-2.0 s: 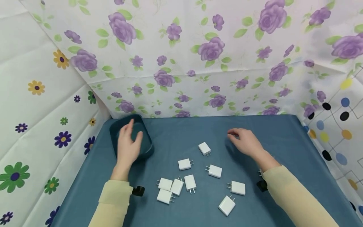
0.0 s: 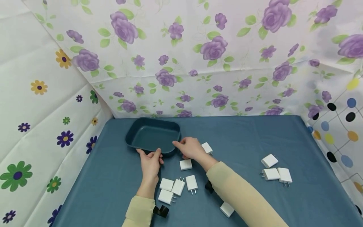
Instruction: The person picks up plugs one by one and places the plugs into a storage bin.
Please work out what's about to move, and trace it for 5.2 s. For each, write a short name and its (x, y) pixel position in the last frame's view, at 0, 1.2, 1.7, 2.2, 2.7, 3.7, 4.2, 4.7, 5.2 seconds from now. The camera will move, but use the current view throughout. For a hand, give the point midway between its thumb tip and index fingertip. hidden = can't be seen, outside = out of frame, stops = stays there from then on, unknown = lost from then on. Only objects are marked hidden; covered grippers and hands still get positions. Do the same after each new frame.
dark teal storage bin: (153, 136) (181, 130) (192, 128) (204, 130) (207, 131) (208, 131) (208, 131) (210, 133) (210, 134)
white charger plug: (207, 148) (207, 148) (207, 148) (207, 148) (207, 148) (207, 148) (206, 153) (204, 155) (201, 160)
left hand: (145, 147) (153, 127) (165, 122) (176, 122) (178, 124) (180, 124) stops
right hand: (175, 146) (202, 133) (214, 132) (226, 134) (229, 136) (211, 151) (205, 157) (205, 161) (203, 160)

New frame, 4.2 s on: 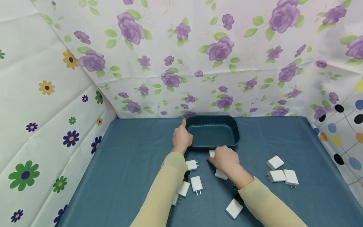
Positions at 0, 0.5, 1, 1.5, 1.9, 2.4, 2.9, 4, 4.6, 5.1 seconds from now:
dark teal storage bin: (212, 132) (214, 133) (214, 135) (215, 138) stops
white charger plug: (213, 154) (211, 157) (209, 160) (211, 150) (206, 139) (200, 134) (194, 136) stops
left hand: (184, 125) (185, 126) (186, 127) (186, 130) (186, 134) stops
right hand: (210, 158) (210, 162) (208, 161) (209, 146) (203, 134) (197, 132) (192, 134) stops

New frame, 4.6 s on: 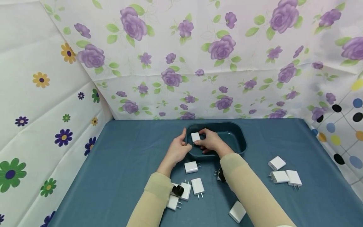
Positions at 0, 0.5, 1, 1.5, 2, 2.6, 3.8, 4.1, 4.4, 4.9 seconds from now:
right hand: (194, 137) (194, 136) (196, 133) (203, 134) (227, 132) (267, 155) stops

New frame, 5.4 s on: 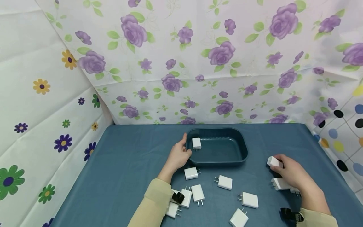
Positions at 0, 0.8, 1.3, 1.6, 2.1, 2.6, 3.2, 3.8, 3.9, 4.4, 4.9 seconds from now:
white charger plug: (274, 162) (269, 148) (230, 143) (214, 142) (210, 143) (208, 143) (206, 142) stops
right hand: (268, 160) (261, 141) (225, 139) (209, 138) (206, 140) (206, 140) (205, 141) (205, 141) (204, 141) (204, 142) (214, 136)

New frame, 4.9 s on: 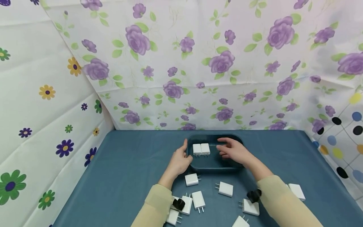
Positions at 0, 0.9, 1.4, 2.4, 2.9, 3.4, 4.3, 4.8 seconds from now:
white charger plug: (297, 192) (297, 192) (296, 191) hidden hidden (302, 189) (280, 167) (235, 153)
right hand: (215, 142) (272, 167) (288, 186) unknown

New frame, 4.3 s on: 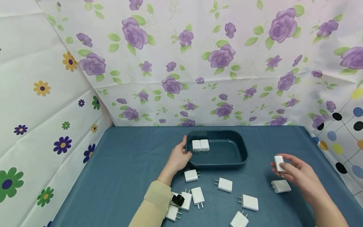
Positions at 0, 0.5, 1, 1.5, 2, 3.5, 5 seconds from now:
white charger plug: (280, 163) (234, 149) (218, 143) (216, 144) stops
right hand: (272, 157) (230, 143) (213, 139) (211, 142) (212, 142) (210, 142) (218, 138)

